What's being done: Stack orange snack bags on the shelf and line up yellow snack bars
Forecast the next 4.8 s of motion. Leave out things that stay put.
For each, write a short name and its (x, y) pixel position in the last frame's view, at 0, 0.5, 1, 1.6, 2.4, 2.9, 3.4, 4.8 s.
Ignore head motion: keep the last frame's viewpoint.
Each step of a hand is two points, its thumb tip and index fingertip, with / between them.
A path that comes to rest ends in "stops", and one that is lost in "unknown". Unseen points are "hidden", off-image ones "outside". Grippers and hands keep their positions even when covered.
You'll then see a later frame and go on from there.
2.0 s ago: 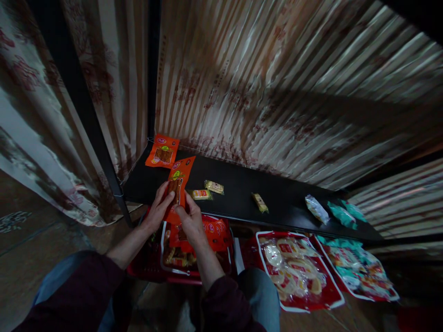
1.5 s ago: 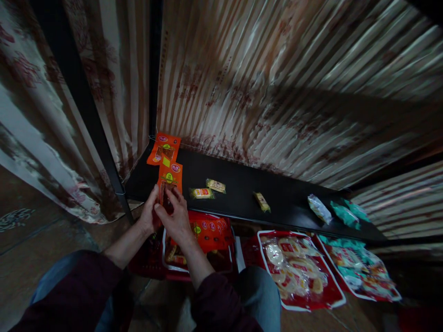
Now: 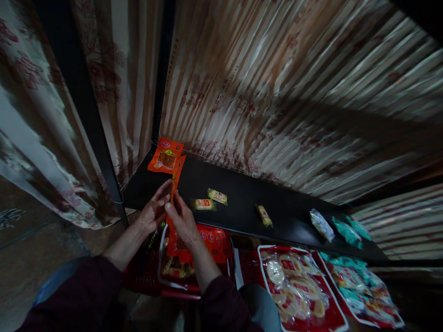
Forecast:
orange snack bag: (175, 192) (179, 191) (175, 191) (175, 175) (173, 164) (169, 160) stops
left hand: (171, 196)/(170, 181) (173, 194)/(167, 182) (171, 188)/(165, 175) (164, 179)/(162, 167) (161, 174)/(160, 166) (159, 171)/(159, 165) (159, 172)/(159, 164) (163, 178)/(166, 169)
right hand: (167, 205)/(170, 189) (182, 198)/(178, 195) (182, 195)/(180, 189) (182, 177)/(183, 170) (180, 163)/(186, 154) unknown

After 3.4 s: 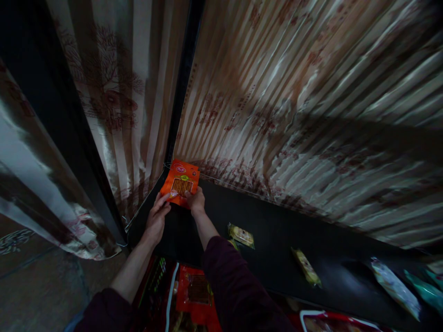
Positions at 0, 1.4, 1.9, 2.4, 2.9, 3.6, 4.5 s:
orange snack bag: (196, 290) (196, 290) (196, 290) (196, 290) (196, 290) (196, 290) (212, 300)
left hand: (170, 205)/(170, 194) (174, 211)/(177, 199) (176, 215)/(181, 207) (183, 240)/(193, 237) (197, 308)/(212, 303) unknown

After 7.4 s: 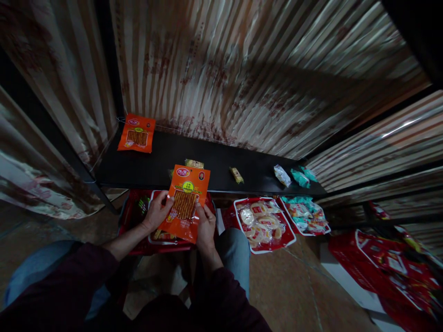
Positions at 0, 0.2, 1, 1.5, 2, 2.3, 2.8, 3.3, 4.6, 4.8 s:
orange snack bag: (184, 203) (182, 200) (165, 195) (166, 194) (161, 194) (162, 193) (163, 193) (162, 189) (173, 183) (175, 183)
left hand: (173, 198)/(173, 199) (170, 196)/(166, 189) (164, 198)/(170, 194) (163, 195)/(173, 197) (154, 188)/(161, 188) (155, 187)/(162, 188) (153, 184)/(163, 185) (153, 184)/(164, 182) (167, 198)/(170, 181) (169, 196)/(170, 180)
right hand: (198, 204)/(193, 203) (195, 201)/(190, 204) (168, 205)/(172, 190) (157, 214)/(170, 193) (180, 205)/(180, 197) (178, 204)/(178, 199) (177, 202)/(177, 197) (175, 199)/(176, 193) unknown

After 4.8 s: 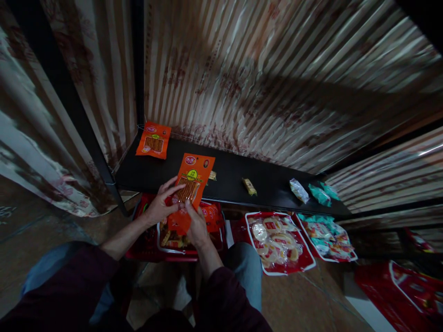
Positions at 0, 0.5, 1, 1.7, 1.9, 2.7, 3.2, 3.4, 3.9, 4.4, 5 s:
orange snack bag: (188, 191) (182, 180) (174, 171) (162, 156) (159, 153) (154, 146) stops
left hand: (183, 204)/(184, 187) (173, 188)/(175, 179) (165, 173)/(165, 167) (152, 159)/(151, 154) (149, 158)/(150, 154) (147, 154)/(148, 151) (146, 155)/(149, 151) (146, 158)/(150, 153) (144, 162)/(149, 156) (147, 164)/(151, 158) (147, 165)/(152, 159)
right hand: (187, 201)/(181, 198) (185, 189)/(181, 187) (177, 178)/(175, 177) (168, 163)/(168, 164) (166, 160)/(166, 162) (163, 153)/(165, 151) (162, 154)/(164, 151) (162, 155)/(167, 150) (161, 157)/(167, 150) (163, 159)/(166, 153) (161, 155)/(167, 155)

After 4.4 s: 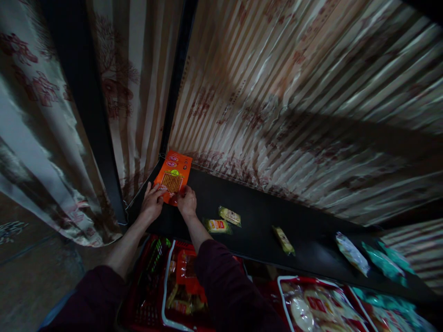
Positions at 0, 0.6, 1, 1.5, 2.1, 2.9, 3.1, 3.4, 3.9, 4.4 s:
left hand: (162, 199)/(168, 192) (162, 200)/(168, 193) (163, 202)/(170, 194) (164, 201)/(170, 193) (164, 199)/(168, 193) (164, 196)/(164, 188) (164, 195)/(164, 188) (164, 196)/(164, 189) (164, 196)/(166, 187) (171, 205)/(175, 200)
right hand: (180, 194)/(184, 187) (178, 189)/(184, 189) (182, 191)/(183, 190) (181, 191)/(184, 184) (181, 185)/(182, 183) (178, 187)/(185, 177) (174, 188)/(182, 177) (172, 187)/(182, 177) (174, 190)/(182, 179) (175, 221)/(173, 205)

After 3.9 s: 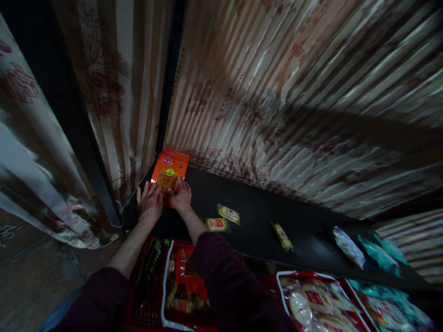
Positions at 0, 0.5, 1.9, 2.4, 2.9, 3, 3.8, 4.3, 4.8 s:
orange snack bag: (187, 267) (187, 267) (187, 267) (187, 267) (232, 300) (230, 304) outside outside outside
left hand: (161, 197)/(163, 188) (168, 206)/(172, 201) (191, 317)/(197, 293) (195, 326)/(199, 321) (201, 304)/(207, 300) (200, 291)/(203, 286) (194, 306)/(198, 289) (193, 293)/(198, 280) (193, 276)/(190, 262)
right hand: (171, 191)/(179, 179) (173, 223)/(171, 206) (206, 288)/(204, 288) (203, 295)/(206, 297) unknown

